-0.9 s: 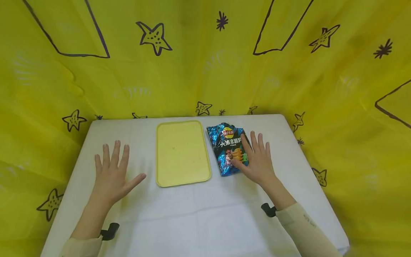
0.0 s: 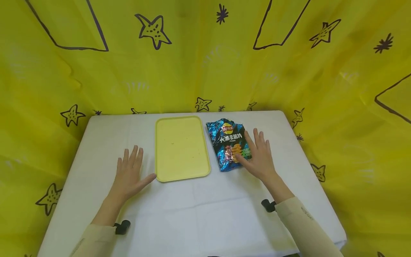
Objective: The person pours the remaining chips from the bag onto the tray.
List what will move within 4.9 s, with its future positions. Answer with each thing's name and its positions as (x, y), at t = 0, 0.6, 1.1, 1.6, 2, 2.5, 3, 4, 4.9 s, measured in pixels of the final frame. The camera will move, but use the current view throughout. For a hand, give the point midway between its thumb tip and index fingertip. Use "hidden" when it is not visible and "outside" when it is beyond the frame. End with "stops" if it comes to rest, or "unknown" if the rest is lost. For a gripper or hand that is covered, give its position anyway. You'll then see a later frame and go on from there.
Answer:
left hand: (150, 162) (165, 165) (167, 167) (163, 166) stops

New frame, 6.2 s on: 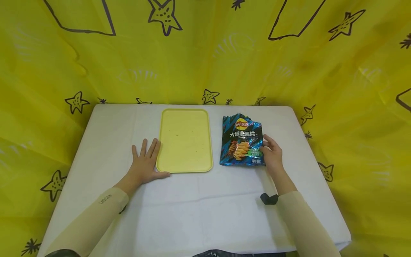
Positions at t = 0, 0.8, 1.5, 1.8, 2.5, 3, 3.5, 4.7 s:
blue chip bag: (242, 141) (241, 139) (230, 134) (227, 132) (216, 130) (210, 131) stops
right hand: (266, 140) (264, 132) (252, 126) (248, 124) (232, 118) (218, 118) (215, 117) (209, 115)

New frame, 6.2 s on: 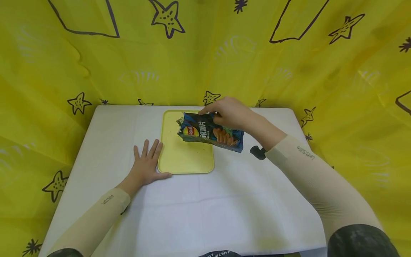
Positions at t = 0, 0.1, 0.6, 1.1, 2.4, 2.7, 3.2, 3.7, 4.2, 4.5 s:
blue chip bag: (211, 132) (210, 132) (210, 132) (208, 132) (198, 133) (196, 135) (196, 138) stops
right hand: (209, 116) (208, 116) (205, 118) (203, 119) (194, 127) (192, 131) (193, 135) stops

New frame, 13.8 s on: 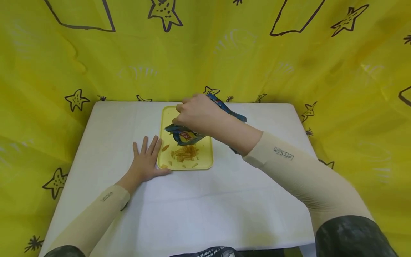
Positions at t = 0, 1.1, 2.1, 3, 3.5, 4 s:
blue chip bag: (194, 132) (193, 133) (195, 131) (196, 128) (218, 131) (225, 132)
right hand: (189, 127) (186, 128) (187, 125) (191, 123) (226, 112) (251, 115)

